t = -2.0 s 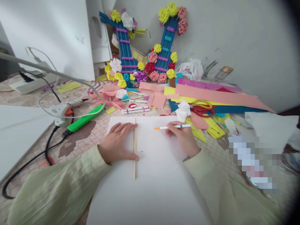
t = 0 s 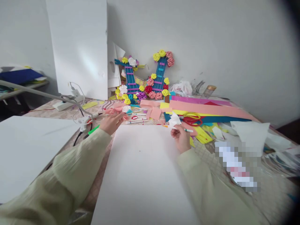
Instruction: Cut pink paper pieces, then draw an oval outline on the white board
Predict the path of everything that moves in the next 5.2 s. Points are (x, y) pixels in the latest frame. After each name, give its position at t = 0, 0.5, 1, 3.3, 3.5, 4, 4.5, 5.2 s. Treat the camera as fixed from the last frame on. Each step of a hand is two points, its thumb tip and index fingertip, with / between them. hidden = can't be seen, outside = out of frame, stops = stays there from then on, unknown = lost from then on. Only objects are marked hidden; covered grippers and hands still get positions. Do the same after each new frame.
white marker with orange tip: (180, 129) (170, 146) (171, 145) (191, 180) (205, 181) (161, 158) (151, 159) (150, 159)
thin wooden stick: (128, 141) (133, 130) (140, 126) hidden hidden hidden hidden hidden
white drawing board: (144, 173) (144, 173) (144, 173) (148, 164) stops
left hand: (123, 120)/(126, 116) (126, 132)/(130, 129) (130, 124)/(131, 124) (126, 116)/(127, 116) (126, 119)/(127, 119) unknown
right hand: (175, 126)/(176, 128) (166, 143)/(167, 145) (167, 142)/(168, 146) (182, 183)/(179, 167) (198, 180)/(190, 167) (160, 154)/(155, 149) (147, 158)/(147, 154) (148, 159)/(146, 156)

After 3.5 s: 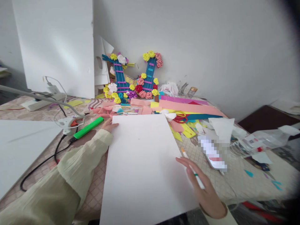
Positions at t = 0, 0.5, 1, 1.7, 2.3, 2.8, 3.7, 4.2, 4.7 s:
white marker with orange tip: (193, 170) (156, 154) (146, 156) (145, 157) (142, 159) (144, 156) (145, 152) (144, 152) (143, 154)
right hand: (187, 170)/(180, 159) (155, 150)/(150, 146) (142, 156)/(142, 152) (143, 157)/(141, 154) (140, 160)/(137, 156) (141, 158)/(139, 153) (146, 151)/(142, 151) (145, 152)/(142, 152) (145, 153)/(142, 155)

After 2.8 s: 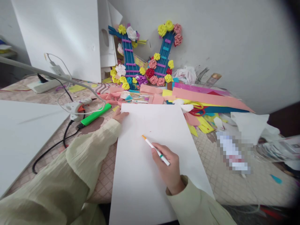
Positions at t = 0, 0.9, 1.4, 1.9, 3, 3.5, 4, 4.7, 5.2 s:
white marker with orange tip: (156, 150) (158, 146) (156, 146) (156, 148) (157, 156) (155, 152) (158, 162) (158, 159) (165, 150)
right hand: (154, 152)/(151, 147) (161, 146)/(155, 145) (158, 146)/(154, 146) (158, 147)/(153, 149) (159, 154)/(154, 158) (157, 151)/(153, 154) (160, 158)/(155, 163) (159, 156)/(155, 161) (168, 146)/(165, 149)

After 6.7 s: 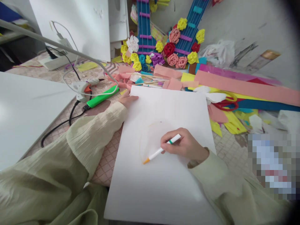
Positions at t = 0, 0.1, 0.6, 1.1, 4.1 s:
white marker with orange tip: (162, 149) (166, 151) (166, 151) (171, 150) (188, 152)
left hand: (139, 98)/(138, 90) (139, 98)/(137, 90) (138, 98)/(137, 89) (138, 98)/(138, 90) (135, 91)/(136, 90)
right hand: (162, 146)/(164, 150) (164, 147)/(165, 151) (165, 146)/(167, 149) (168, 145)/(172, 148) (187, 158)/(187, 147)

